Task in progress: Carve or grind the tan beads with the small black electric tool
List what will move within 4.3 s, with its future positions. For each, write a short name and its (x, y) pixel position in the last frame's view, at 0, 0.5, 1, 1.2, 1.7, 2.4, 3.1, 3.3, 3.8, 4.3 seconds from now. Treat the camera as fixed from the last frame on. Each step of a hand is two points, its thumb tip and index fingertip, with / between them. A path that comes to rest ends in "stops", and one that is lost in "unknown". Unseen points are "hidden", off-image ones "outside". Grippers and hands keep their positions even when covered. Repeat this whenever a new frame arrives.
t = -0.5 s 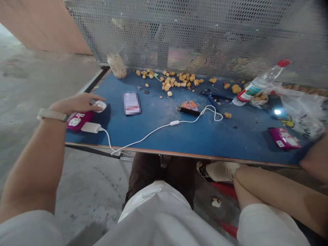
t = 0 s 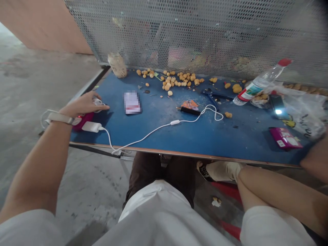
white wireless earbud: hidden hidden hidden (108, 101) (102, 107) (103, 107) hidden hidden hidden hidden
left hand: (109, 107)/(100, 100) (96, 106)/(98, 96) (107, 114)/(108, 101) (108, 115)/(108, 102) (105, 117)/(108, 107) (105, 117)/(108, 107) (109, 113)/(106, 105) (110, 113)/(107, 104) (109, 113)/(105, 103) (111, 110)/(105, 104)

